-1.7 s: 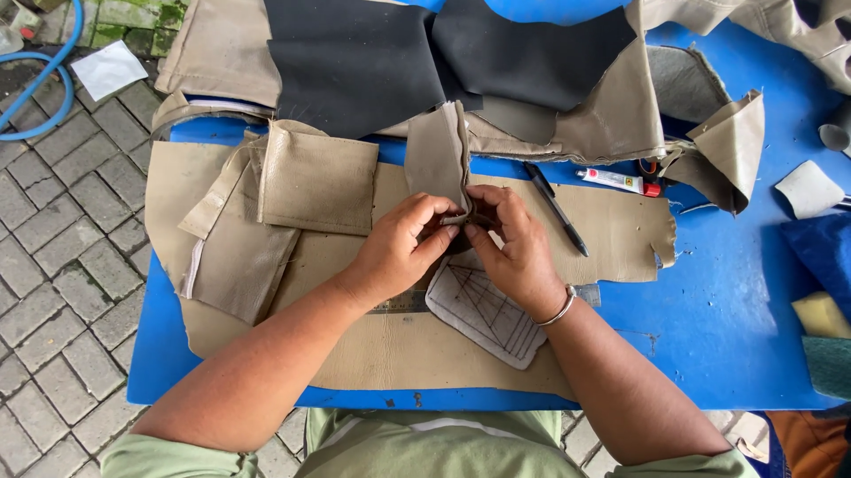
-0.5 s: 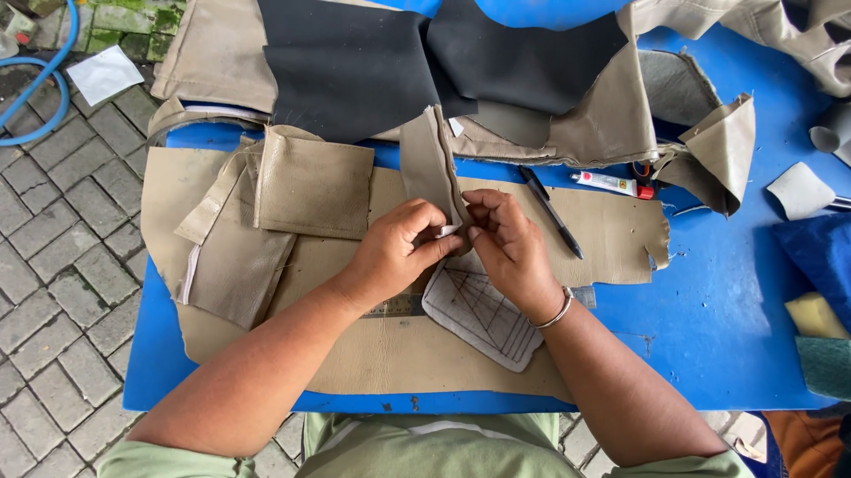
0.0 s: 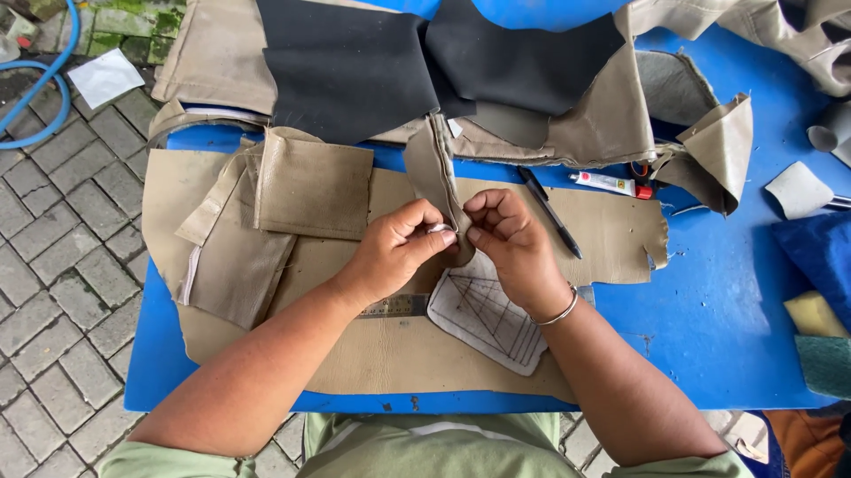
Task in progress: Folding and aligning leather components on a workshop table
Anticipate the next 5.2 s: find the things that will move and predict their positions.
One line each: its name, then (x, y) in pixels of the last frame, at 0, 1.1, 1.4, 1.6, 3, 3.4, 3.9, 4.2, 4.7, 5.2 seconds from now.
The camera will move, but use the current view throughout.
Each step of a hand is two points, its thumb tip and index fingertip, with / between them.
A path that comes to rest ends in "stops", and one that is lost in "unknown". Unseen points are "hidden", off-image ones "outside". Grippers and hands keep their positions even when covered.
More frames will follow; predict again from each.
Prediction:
folded beige leather piece with seam: (441, 189) (442, 184) (444, 183) (445, 184) (452, 194) (450, 188) (451, 189) (451, 190) (452, 195) (452, 203)
left hand: (449, 235)/(440, 238) (445, 222)/(447, 211) (447, 221)/(448, 214) (445, 224)/(451, 222) (441, 233)/(440, 236) (457, 241)/(448, 225) (442, 222)/(443, 213) (449, 234)/(444, 224) (444, 231)/(442, 227) (443, 234)/(440, 234)
right hand: (470, 228)/(472, 201) (468, 231)/(481, 190) (466, 232)/(483, 186) (465, 231)/(482, 187) (460, 236)/(470, 190) (472, 226)/(488, 181) (466, 230)/(478, 187) (467, 232)/(478, 190) (461, 236)/(469, 196) (462, 233)/(469, 201)

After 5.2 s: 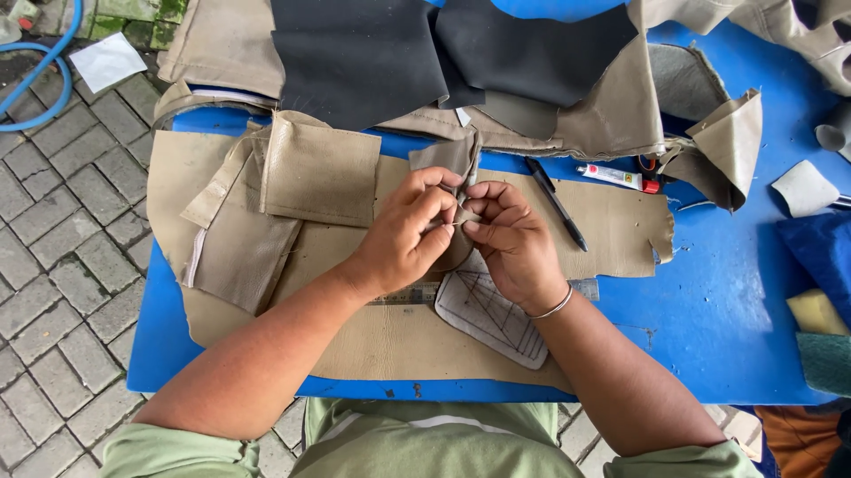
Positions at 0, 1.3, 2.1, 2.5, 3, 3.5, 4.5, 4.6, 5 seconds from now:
folded beige leather piece with seam: (457, 193) (477, 170) (440, 173) (449, 169) (445, 171) (448, 169) (442, 176) (438, 175) (434, 169)
left hand: (449, 224)/(445, 223) (462, 239)/(460, 215) (456, 232)/(453, 224) (456, 230)/(448, 221) (458, 225)/(446, 217) (450, 219)/(441, 219) (468, 231)/(453, 215) (463, 222)/(452, 214) (456, 215)/(441, 211)
right hand: (467, 224)/(475, 192) (474, 218)/(482, 178) (464, 230)/(496, 166) (476, 217)/(490, 175) (476, 217)/(487, 177) (482, 206)/(478, 209) (462, 233)/(473, 183) (457, 231)/(469, 184) (465, 226)/(462, 197)

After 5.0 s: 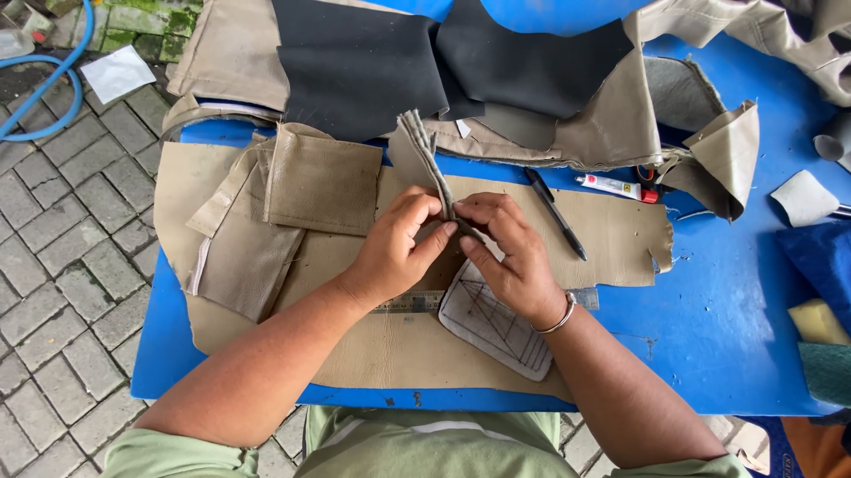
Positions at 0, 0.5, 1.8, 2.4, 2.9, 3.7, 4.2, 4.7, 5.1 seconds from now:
folded beige leather piece with seam: (433, 181) (458, 179) (442, 171) (451, 172) (447, 171) (459, 212) (464, 181) (474, 181) (473, 181)
left hand: (455, 225)/(440, 221) (463, 230)/(454, 223) (444, 230)/(450, 212) (455, 238)/(453, 217) (452, 228)/(451, 222) (445, 237)/(451, 235) (469, 250)/(451, 207) (465, 240)/(457, 215) (450, 221)/(447, 201)
right hand: (464, 236)/(461, 207) (476, 220)/(472, 218) (476, 220)/(471, 223) (467, 228)/(465, 226) (462, 230)/(468, 223) (465, 244)/(465, 234) (488, 219)/(475, 210) (477, 230)/(488, 220) (484, 214)/(464, 214)

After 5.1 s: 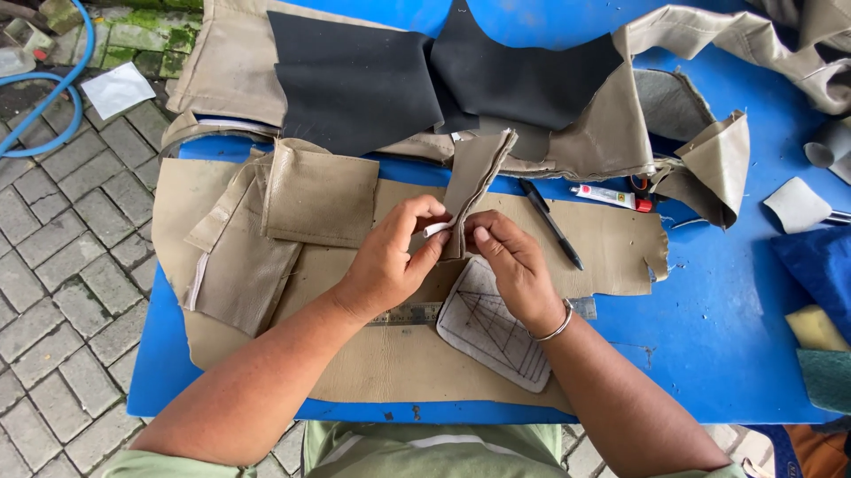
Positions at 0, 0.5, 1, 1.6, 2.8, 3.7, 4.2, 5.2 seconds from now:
folded beige leather piece with seam: (469, 194) (470, 194) (476, 196) (481, 200) (467, 233) (467, 235) (462, 222) (456, 218)
left hand: (447, 233)/(444, 214) (470, 267)/(448, 235) (446, 238)/(444, 236) (457, 241)/(453, 237) (454, 239)/(456, 239) (462, 253)/(461, 240) (455, 256)/(458, 230) (454, 238)/(451, 231)
right hand: (481, 227)/(461, 226) (462, 241)/(465, 236) (474, 237)/(473, 237) (469, 250)/(479, 228) (483, 238)/(499, 206) (483, 241)/(510, 198) (482, 243)/(508, 200) (476, 236)/(488, 185)

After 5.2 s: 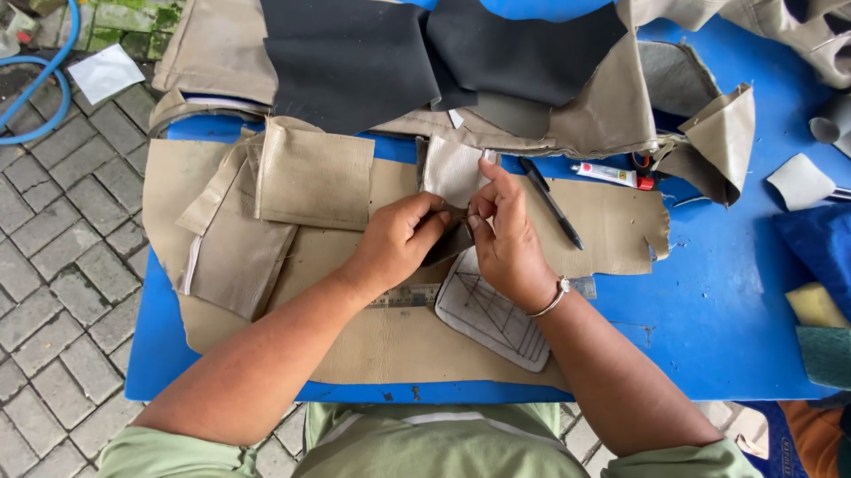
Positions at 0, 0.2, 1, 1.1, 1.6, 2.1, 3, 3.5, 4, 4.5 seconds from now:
right hand: (475, 215)/(486, 161) (477, 220)/(497, 159) (473, 222)/(479, 167) (476, 224)/(486, 165) (478, 223)/(506, 164) (477, 226)/(479, 173) (483, 228)/(493, 171) (470, 226)/(477, 173) (480, 225)/(490, 169) (462, 223)/(497, 174)

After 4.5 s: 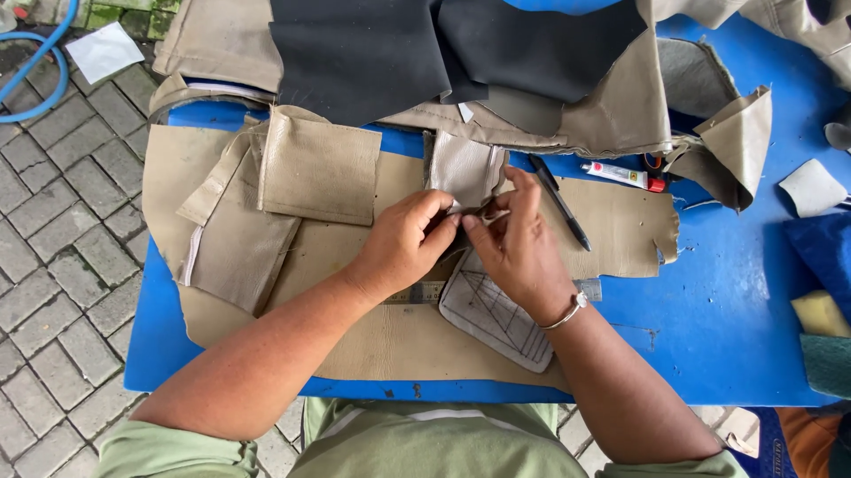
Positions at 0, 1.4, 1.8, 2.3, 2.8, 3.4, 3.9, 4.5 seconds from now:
folded beige leather piece with seam: (464, 190) (442, 156) (440, 157) (450, 161) (449, 162) (456, 163) stops
right hand: (468, 221)/(506, 171) (481, 220)/(488, 186) (477, 211)/(480, 174) (477, 217)/(474, 172) (478, 217)/(477, 175) (495, 220)/(499, 168) (478, 221)/(469, 188) (489, 221)/(485, 178)

